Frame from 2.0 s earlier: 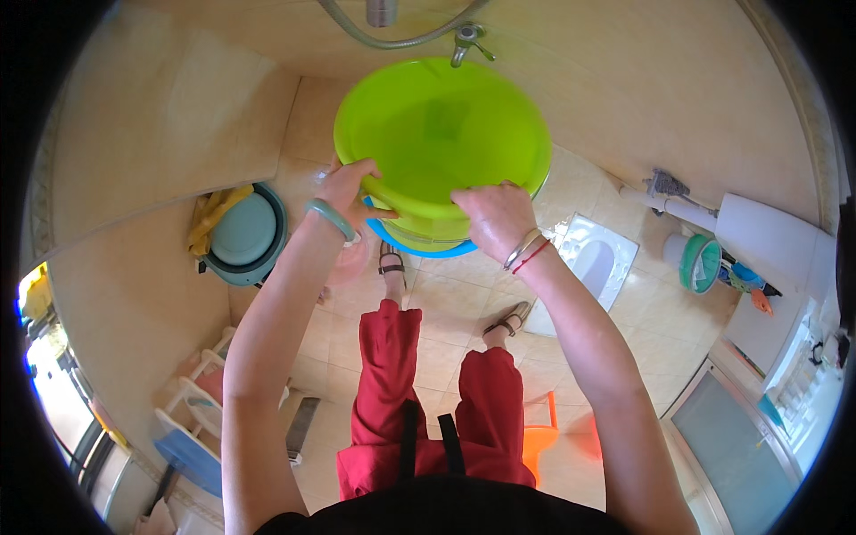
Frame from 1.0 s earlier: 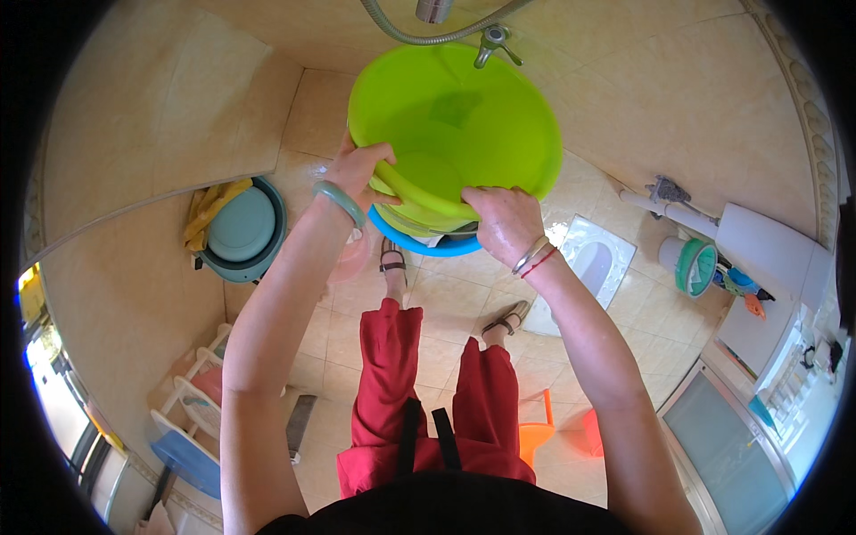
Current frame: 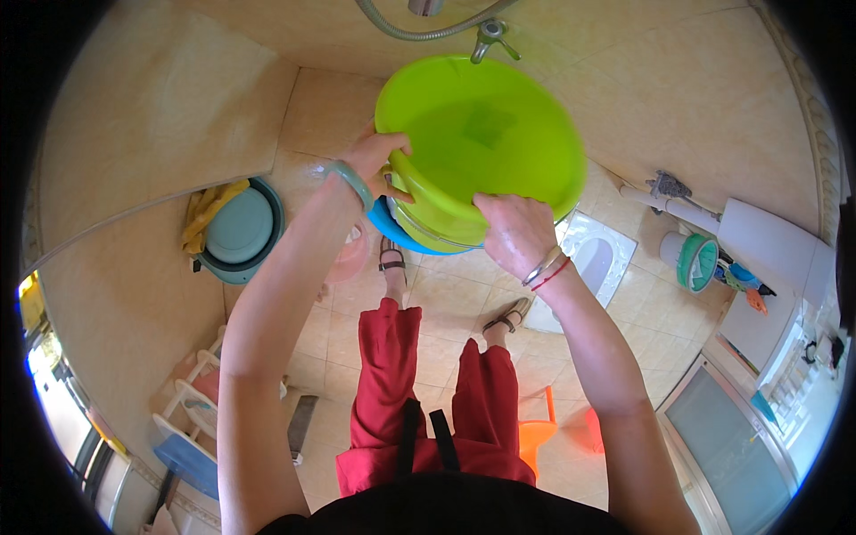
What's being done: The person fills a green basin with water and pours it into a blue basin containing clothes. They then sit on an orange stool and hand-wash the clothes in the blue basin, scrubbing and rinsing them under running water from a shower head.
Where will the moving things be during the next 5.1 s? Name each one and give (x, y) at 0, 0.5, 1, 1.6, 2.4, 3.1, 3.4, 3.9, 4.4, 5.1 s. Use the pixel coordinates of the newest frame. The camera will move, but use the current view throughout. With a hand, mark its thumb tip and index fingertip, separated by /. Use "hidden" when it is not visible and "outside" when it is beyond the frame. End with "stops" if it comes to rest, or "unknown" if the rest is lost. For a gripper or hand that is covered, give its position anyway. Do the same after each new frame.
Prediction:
lime green plastic bucket: (477, 150) (472, 142) (450, 134) (432, 133) (423, 128) (423, 126) (429, 126) (441, 129) (448, 130) (464, 136)
left hand: (411, 148)/(407, 124) (406, 141)/(401, 121) (389, 147)/(375, 121) (376, 151)/(360, 120) (372, 150)/(350, 115) (374, 150)/(350, 115) (377, 152)/(357, 117) (385, 150)/(369, 115) (392, 149)/(382, 117) (402, 143)/(391, 117)
right hand: (496, 224)/(486, 213) (493, 210)/(488, 206) (484, 205)/(474, 197) (474, 208)/(456, 198) (468, 205)/(449, 196) (466, 206)/(450, 198) (469, 208)/(451, 198) (476, 212)/(454, 202) (483, 213)/(462, 204) (490, 217)/(475, 208)

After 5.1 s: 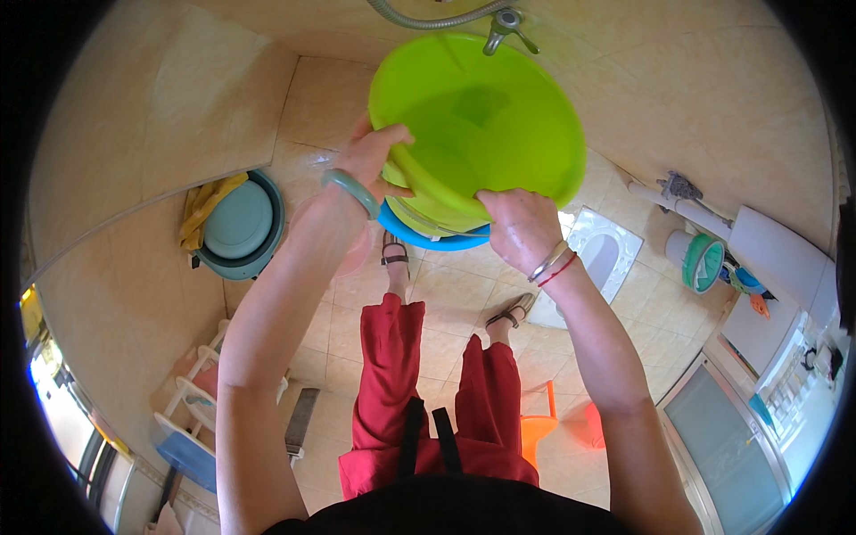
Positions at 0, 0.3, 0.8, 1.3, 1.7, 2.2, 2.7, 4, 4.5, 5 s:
lime green plastic bucket: (475, 132) (486, 144) (552, 225) (582, 255) (564, 280) (544, 274) (569, 272) (526, 276) (578, 268) (583, 274)
left hand: (408, 140)/(396, 110) (418, 155)/(405, 119) (455, 266)/(459, 212) (496, 237)/(494, 214) (506, 264)/(509, 241) (495, 269)/(499, 245) (551, 244)/(573, 237) (535, 260)/(554, 244) (561, 264)/(576, 251) (561, 275)/(584, 268)
right hand: (501, 220)/(486, 209) (499, 224)/(489, 218) (606, 312)/(631, 285) (657, 284)/(665, 273) (615, 297)/(620, 294) (587, 284)/(593, 280) (525, 254)/(525, 248) (539, 227)/(538, 226) (514, 260)/(506, 248) (514, 273)/(517, 270)

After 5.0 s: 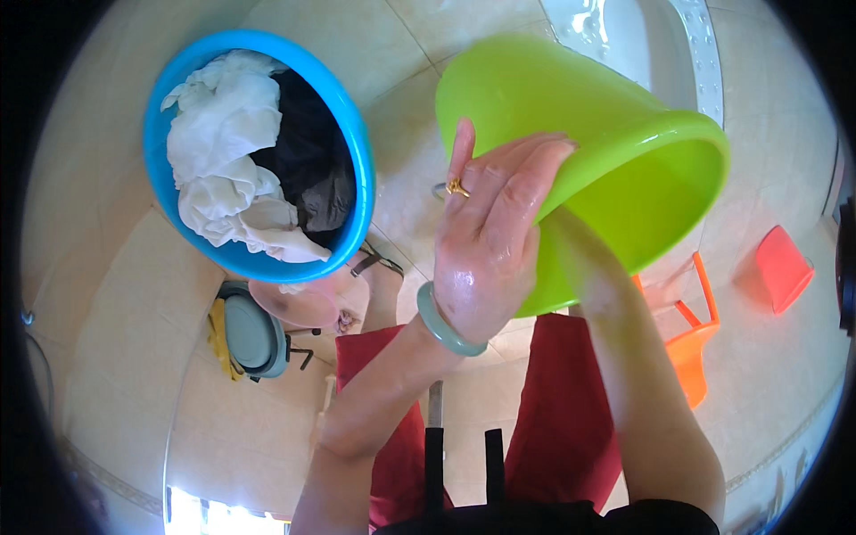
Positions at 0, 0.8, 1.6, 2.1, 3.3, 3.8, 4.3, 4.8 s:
lime green plastic bucket: (578, 154) (524, 157) (494, 183) (477, 157) (538, 135) (540, 132) (543, 134) (547, 134)
left hand: (513, 201)/(557, 143) (397, 149)/(356, 90) (404, 205)/(386, 173) (403, 192)/(385, 147) (390, 149)/(376, 107) (411, 144)/(388, 111) (414, 146)/(398, 121) (345, 126)/(398, 132)
right hand: (524, 156)/(530, 143) (519, 123)/(523, 115) (501, 245)/(493, 214) (436, 134)/(437, 148) (377, 205)/(363, 180) (598, 20)/(631, 15) (527, 222)/(527, 213) (379, 134)/(440, 86)

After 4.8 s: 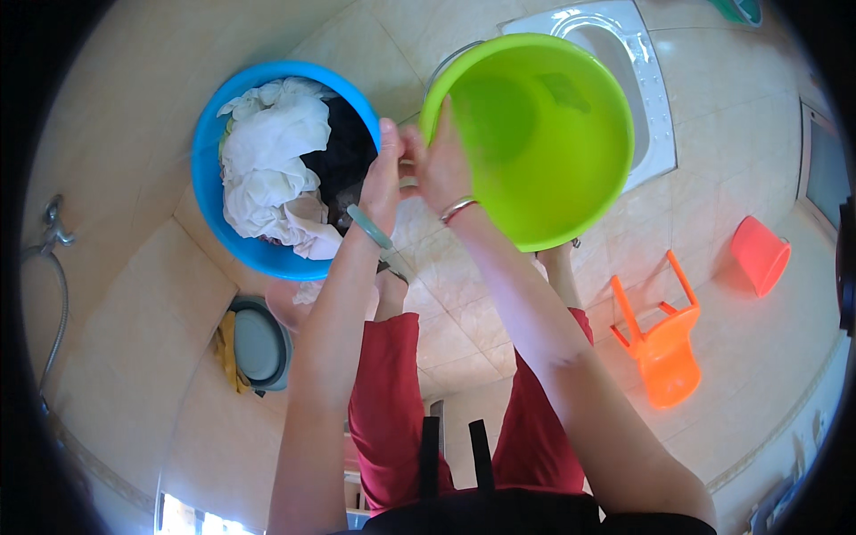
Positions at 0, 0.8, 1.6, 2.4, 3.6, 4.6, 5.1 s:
lime green plastic bucket: (526, 142) (526, 142) (526, 142) (532, 142) (618, 82) (575, 40) (561, 35)
left hand: (392, 128)/(421, 141) (444, 137)/(453, 138) (512, 158)/(501, 124) (438, 137)/(421, 96) (659, 83)/(655, 72) (667, 112)/(656, 100) (552, 75)/(557, 41)
right hand: (415, 134)/(451, 109) (510, 101)/(503, 107) (485, 165)/(499, 142) (466, 221)/(461, 190) (631, 109)/(620, 105) (637, 111)/(627, 104) (540, 122)/(536, 113)

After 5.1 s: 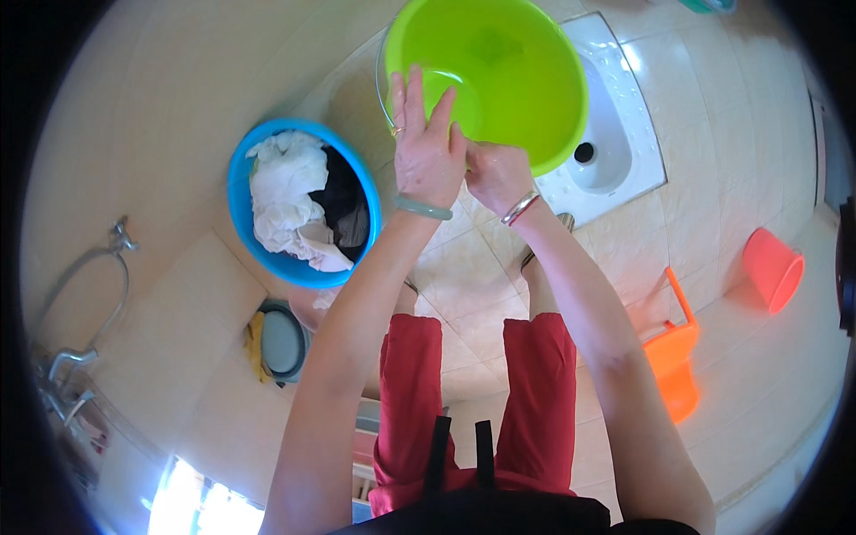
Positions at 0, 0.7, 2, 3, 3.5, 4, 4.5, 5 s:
lime green plastic bucket: (486, 80) (410, 97) (420, 117) stops
small orange plastic chair: (671, 356) (671, 356) (671, 356) (656, 357) (657, 360) (651, 357) (640, 363) (510, 377)
left hand: (457, 127)/(458, 97) (386, 209)/(374, 178) unknown
right hand: (468, 162)/(466, 155) (420, 171)/(412, 164) (646, 328)/(620, 290) (695, 409)/(695, 392) (691, 406)/(690, 391) (676, 387)/(677, 380) (663, 398)/(666, 390) (560, 415)/(568, 405)

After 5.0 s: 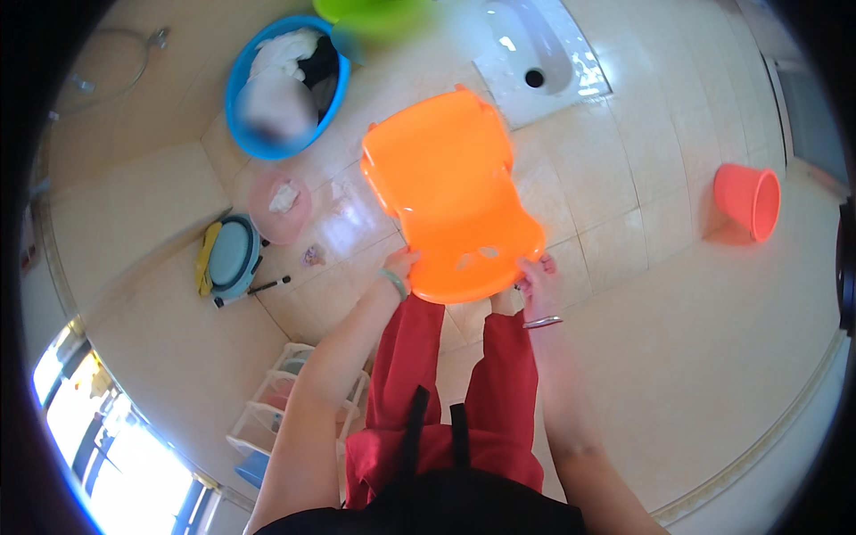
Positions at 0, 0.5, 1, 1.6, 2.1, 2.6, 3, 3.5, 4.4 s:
small orange plastic chair: (452, 198) (348, 221) (350, 246) (326, 284) (284, 278) (263, 230) stops
left hand: (424, 249)/(429, 241) (364, 264)/(370, 257) (373, 288)/(374, 281) (376, 290)/(379, 284) (358, 225)/(323, 219) (337, 188)/(327, 188) (315, 111)/(290, 126) (288, 75)/(267, 80) (296, 105)/(279, 87)
right hand: (523, 259)/(532, 252) (438, 262)/(450, 252) (435, 289)/(444, 276) (434, 310)/(437, 305) (393, 212)/(406, 211) (358, 160)/(368, 159) (323, 69)/(335, 69) (292, 51)/(303, 41) (295, 90)/(286, 74)

